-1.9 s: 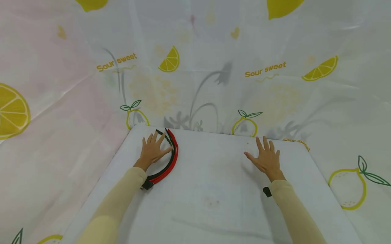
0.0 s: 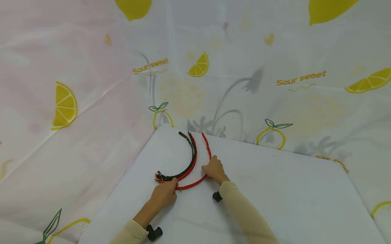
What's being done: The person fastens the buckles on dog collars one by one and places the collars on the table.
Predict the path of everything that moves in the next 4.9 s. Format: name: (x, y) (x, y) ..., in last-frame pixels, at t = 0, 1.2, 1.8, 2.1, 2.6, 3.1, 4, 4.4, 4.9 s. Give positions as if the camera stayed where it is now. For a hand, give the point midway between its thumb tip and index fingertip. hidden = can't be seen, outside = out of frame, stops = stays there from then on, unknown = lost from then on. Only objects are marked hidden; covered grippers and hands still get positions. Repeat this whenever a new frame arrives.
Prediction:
red dog collar: (203, 178) (231, 185) (234, 191) (232, 194) (234, 206) (237, 208) (235, 202) stops
left hand: (172, 191) (184, 169) (184, 161) (187, 164) (195, 169) (205, 168) (214, 168) (221, 173) (227, 180)
right hand: (205, 166) (264, 179) (275, 184) (272, 184) (264, 186) (256, 183) (249, 182) (243, 184) (236, 187)

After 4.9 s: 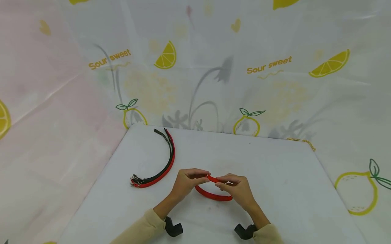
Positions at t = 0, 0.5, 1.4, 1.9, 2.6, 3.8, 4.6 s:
red dog collar: (215, 197) (215, 197) (213, 196) (213, 197) (213, 200) (212, 199) (209, 203)
right hand: (214, 183) (212, 183) (211, 185) (210, 186) (210, 183) (221, 189) (218, 188)

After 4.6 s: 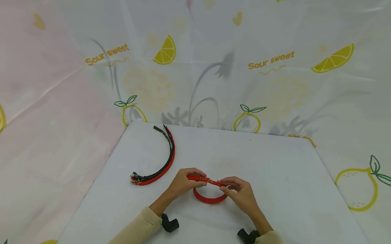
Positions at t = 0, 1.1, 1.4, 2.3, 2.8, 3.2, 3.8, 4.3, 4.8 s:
red dog collar: (210, 201) (207, 206) stops

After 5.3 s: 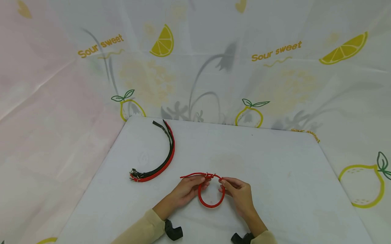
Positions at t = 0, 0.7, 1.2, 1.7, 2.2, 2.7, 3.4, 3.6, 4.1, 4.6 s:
red dog collar: (211, 206) (213, 202) (215, 199) (214, 199) (213, 200) (213, 205) (211, 204) stops
left hand: (202, 178) (201, 178) (201, 176) (201, 173) (201, 173) (204, 176) stops
right hand: (220, 181) (224, 179) (227, 181) (227, 184) (225, 176) (210, 168) (214, 170) (216, 172) stops

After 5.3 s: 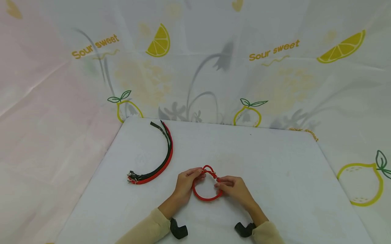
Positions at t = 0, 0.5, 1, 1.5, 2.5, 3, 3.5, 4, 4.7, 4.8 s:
red dog collar: (206, 199) (214, 201) (215, 202) (217, 204) (216, 207) (218, 196) (233, 165) (234, 155) stops
left hand: (199, 171) (201, 177) (197, 180) (200, 185) (195, 189) (195, 181) (194, 180) unknown
right hand: (215, 182) (221, 178) (222, 179) (224, 179) (226, 184) (229, 176) (244, 153) (244, 147) stops

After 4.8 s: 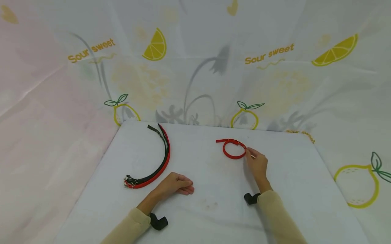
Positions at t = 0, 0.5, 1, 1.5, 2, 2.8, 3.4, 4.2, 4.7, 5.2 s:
red dog collar: (166, 165) (166, 165) (175, 170) (208, 211) (209, 210) (213, 201) (214, 196) (212, 202) stops
left hand: (187, 185) (149, 184) (153, 195) (180, 199) (178, 179) (180, 167) (174, 161) (196, 173) (201, 179) (201, 183)
right hand: (243, 150) (230, 158) (220, 160) (217, 169) (224, 170) (233, 164) (238, 165) (216, 181) (211, 186) (210, 184)

